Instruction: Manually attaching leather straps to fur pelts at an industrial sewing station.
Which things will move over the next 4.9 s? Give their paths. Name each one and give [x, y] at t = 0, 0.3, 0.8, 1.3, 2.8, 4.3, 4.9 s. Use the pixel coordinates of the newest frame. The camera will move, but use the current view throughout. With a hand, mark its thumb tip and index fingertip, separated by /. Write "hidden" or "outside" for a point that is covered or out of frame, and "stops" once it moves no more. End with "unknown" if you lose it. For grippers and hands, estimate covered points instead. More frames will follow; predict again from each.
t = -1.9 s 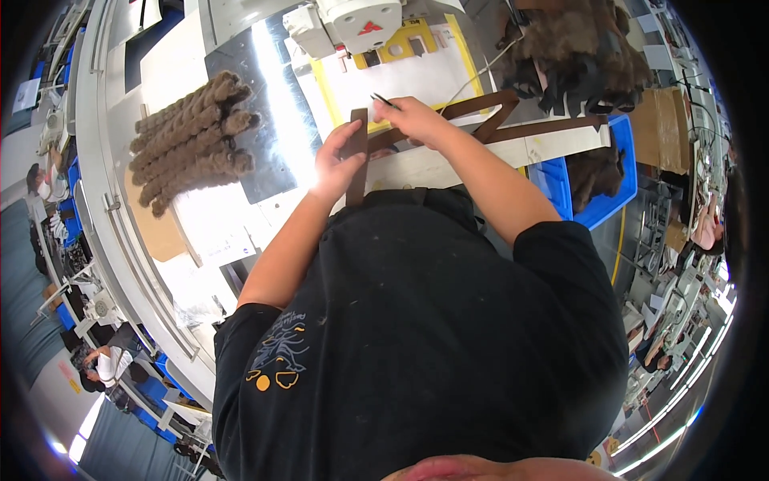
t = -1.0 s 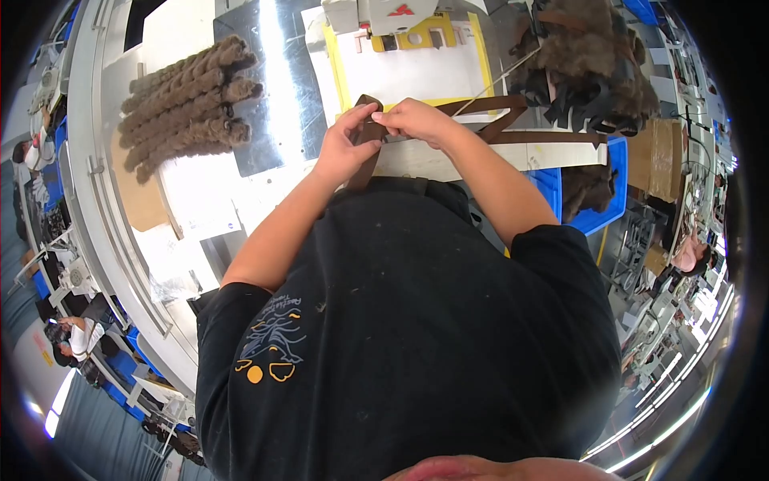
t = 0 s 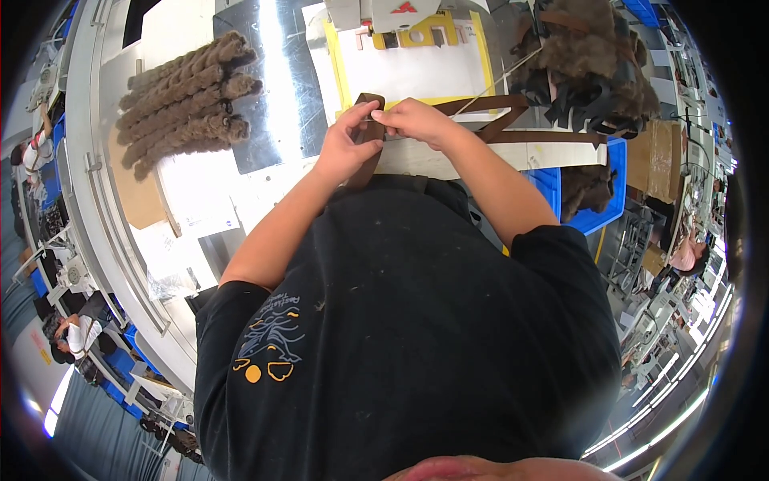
roll of brown strap: [367, 150] [366, 151] [339, 154] [192, 194] [200, 189] [197, 196] [197, 196]
long brown strap: [471, 105] [474, 104] [425, 119] [444, 113] [395, 145] [402, 105] [439, 98]
small thread snips: [376, 119] [384, 107] [440, 64] [489, 32] stops
left hand: [379, 144]/[377, 106] [381, 144]/[363, 101] [333, 137]/[326, 137] [210, 174]/[189, 182] [203, 191]/[198, 182] [174, 181]/[174, 174] [348, 143]/[334, 111]
right hand: [373, 116]/[393, 136] [385, 102]/[404, 120] [426, 69]/[438, 54] [361, 110]/[364, 89] [504, 146]/[522, 134] [540, 123]/[547, 109] [546, 136]/[563, 134]

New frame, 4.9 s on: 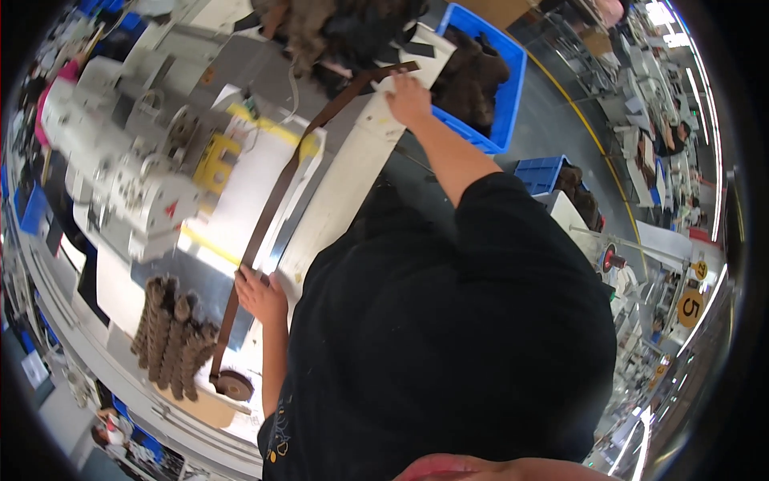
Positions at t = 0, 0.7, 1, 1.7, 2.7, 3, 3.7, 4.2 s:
long brown strap: [282, 183] [326, 172] [341, 151] [260, 267] [260, 267] [335, 153] [320, 129] [308, 159]
brown fur panel with black tabs: hidden [450, 113] [457, 121] [488, 38] [264, 230] [267, 229] [273, 222] [292, 167]
left hand: [271, 274]/[241, 267] [307, 199]/[283, 191] [339, 156]/[324, 138] [473, 84]/[475, 56] [249, 246]/[244, 246] [251, 244]/[245, 248] [248, 250]/[243, 253] [229, 274]/[220, 286]
right hand: [389, 94]/[399, 74] [464, 89]/[464, 79] [470, 101]/[463, 92] [515, 56]/[512, 40] [296, 192]/[287, 181] [338, 166]/[324, 150] [327, 83]/[341, 78] [473, 74]/[480, 79]

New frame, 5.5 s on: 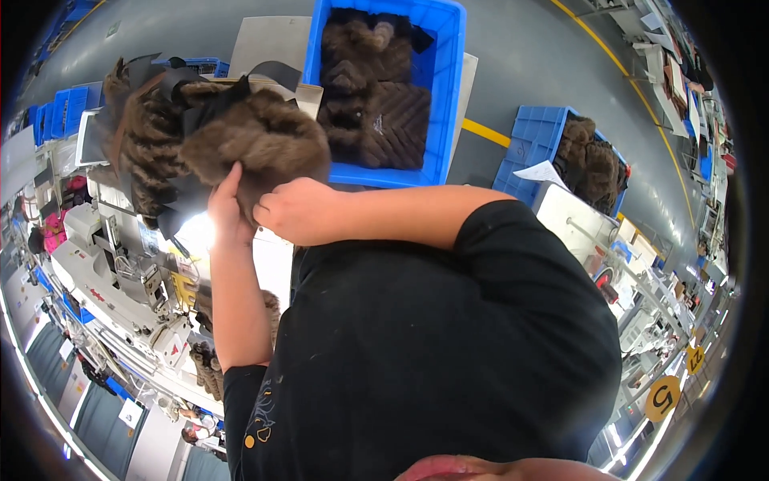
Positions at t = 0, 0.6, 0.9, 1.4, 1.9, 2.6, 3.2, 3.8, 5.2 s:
brown fur panel with black tabs: [258, 144] [255, 225] [267, 231] [270, 224] [269, 221] [226, 221] [193, 353] [171, 378] [198, 316]
brown fur panel with black tabs: [382, 124] [376, 135] [386, 150] [374, 159] [364, 170] [294, 180] [205, 356] [189, 378] [230, 327]
left hand: [236, 163]/[243, 153] [234, 249]/[223, 241] [235, 250]/[230, 243] [227, 235]/[222, 229] [231, 235]/[227, 228] [202, 263]/[201, 248] [202, 350]/[177, 345] [232, 376]/[221, 338] [223, 354]/[203, 358]
right hand: [281, 224]/[277, 216] [372, 100]/[385, 94] [392, 146]/[402, 151] [386, 163]/[392, 163] [371, 173]/[377, 172] [338, 147]/[329, 148] [163, 330]/[157, 339] [156, 393]/[139, 386] [235, 296]/[238, 290]

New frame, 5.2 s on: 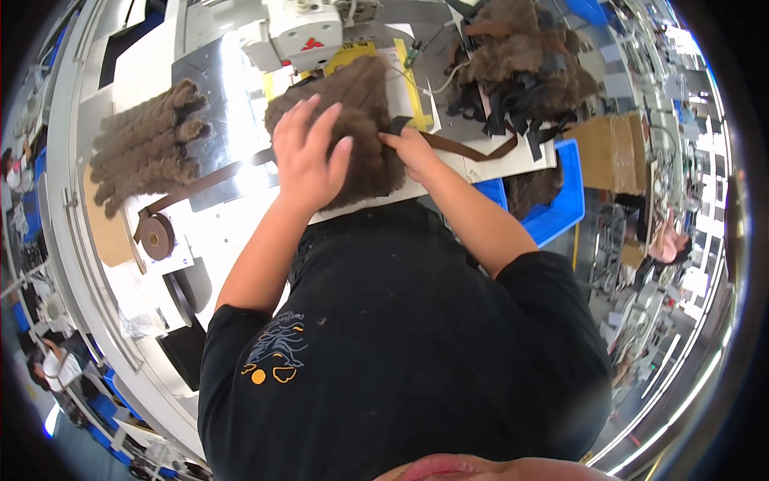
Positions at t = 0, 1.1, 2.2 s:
brown fur panel with black tabs: [354, 87] [319, 151] [319, 151]
left hand: [344, 140]/[330, 104] [320, 139]/[323, 99] [263, 162]/[254, 107]
right hand: [381, 134]/[378, 135] [493, 176]/[489, 180] [500, 200]/[504, 200]

